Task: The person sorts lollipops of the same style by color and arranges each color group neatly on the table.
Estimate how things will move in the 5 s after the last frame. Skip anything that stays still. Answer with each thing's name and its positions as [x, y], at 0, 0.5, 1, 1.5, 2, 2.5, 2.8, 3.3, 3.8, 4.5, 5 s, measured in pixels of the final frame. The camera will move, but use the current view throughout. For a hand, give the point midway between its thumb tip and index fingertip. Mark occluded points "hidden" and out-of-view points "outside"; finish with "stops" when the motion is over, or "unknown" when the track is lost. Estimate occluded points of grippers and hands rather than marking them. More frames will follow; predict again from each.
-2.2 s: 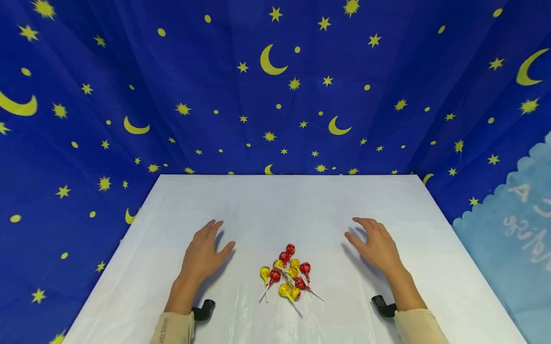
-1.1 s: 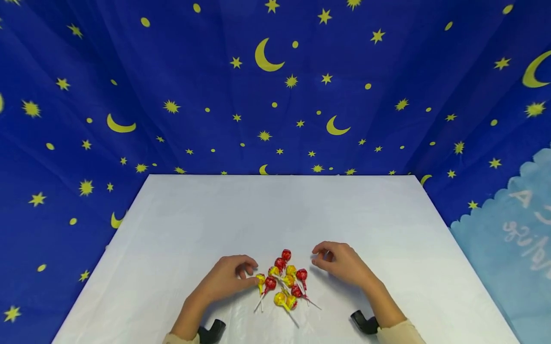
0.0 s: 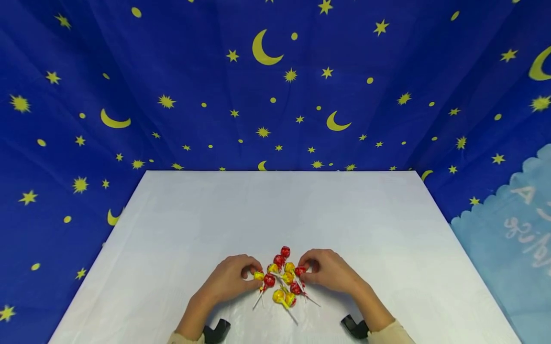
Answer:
red lollipop: [300, 271] [300, 271] [303, 261] [298, 245] [294, 228] [291, 213] [288, 203] [285, 195] stops
right hand: [297, 274] [298, 273] [300, 263] [296, 246] [292, 229] [290, 213] [287, 203] [284, 195] [283, 195] [283, 194] [284, 206]

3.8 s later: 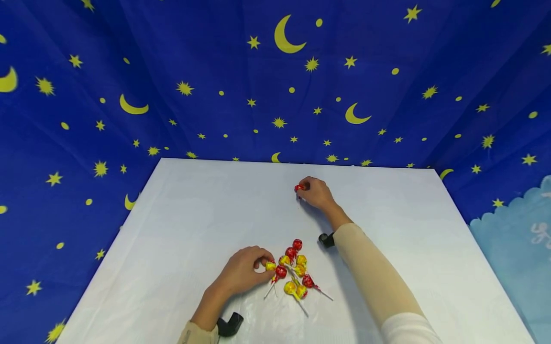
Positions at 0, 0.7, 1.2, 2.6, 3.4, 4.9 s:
yellow lollipop: [270, 267] [270, 266] [270, 266] [271, 266] [271, 260] [290, 219]
left hand: [272, 269] [272, 268] [272, 268] [272, 267] [271, 261] [290, 219]
right hand: [297, 188] [297, 188] [298, 199] [294, 245] stops

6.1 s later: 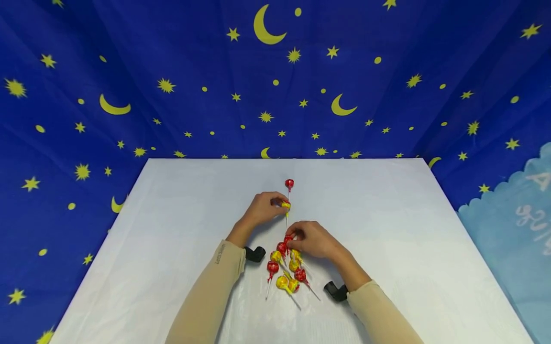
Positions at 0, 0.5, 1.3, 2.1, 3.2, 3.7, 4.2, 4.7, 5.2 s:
red lollipop: [288, 239] [289, 237] [288, 238] [288, 239] [288, 239] [289, 238] [292, 232] [297, 220] [302, 204]
left hand: [286, 206] [287, 206] [285, 205] [273, 214] [281, 247] stops
right hand: [285, 241] [285, 240] [284, 241] [285, 241] [286, 241] [285, 241] [289, 233] [293, 219] [299, 204]

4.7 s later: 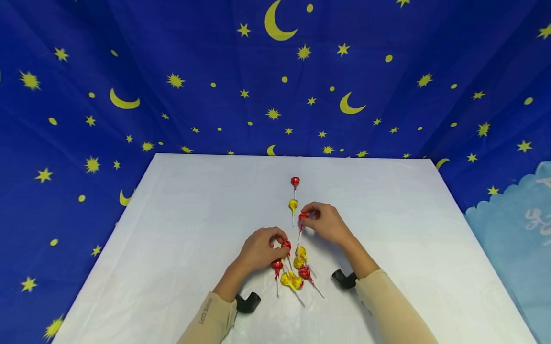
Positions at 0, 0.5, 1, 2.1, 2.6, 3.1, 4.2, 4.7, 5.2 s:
red lollipop: [303, 218] [309, 202] [309, 186] [304, 178] stops
right hand: [299, 217] [305, 202] [305, 185] [301, 179] [300, 179] [308, 177] [300, 205] [295, 229] [293, 245]

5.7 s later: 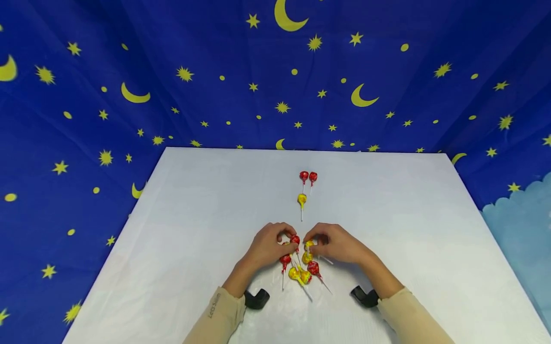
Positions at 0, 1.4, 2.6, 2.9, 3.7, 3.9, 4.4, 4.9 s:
red lollipop: [294, 241] [293, 229] [288, 193] [289, 188] [293, 177] [295, 177] stops
left hand: [294, 241] [292, 228] [287, 193] [288, 188] [291, 176] [293, 176] stops

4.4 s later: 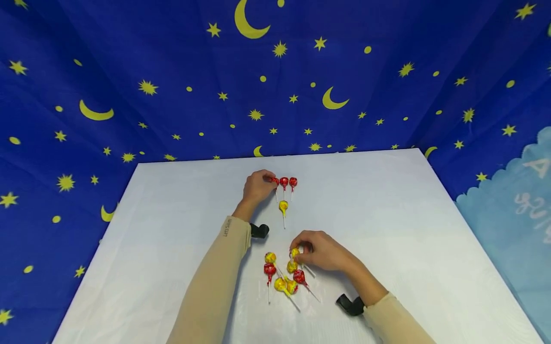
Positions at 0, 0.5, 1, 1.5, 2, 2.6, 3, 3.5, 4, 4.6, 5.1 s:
yellow lollipop: [294, 252] [294, 252] [294, 252] [293, 252] [294, 253] [293, 253] [293, 254] [293, 254] [293, 253] [294, 244] [295, 231]
left hand: [274, 181] [272, 179] [262, 185] [261, 199] [266, 230] [273, 254] [274, 259] stops
right hand: [291, 255] [290, 255] [290, 255] [290, 255] [289, 255] [289, 256] [290, 256] [289, 256] [291, 255] [291, 245] [292, 231]

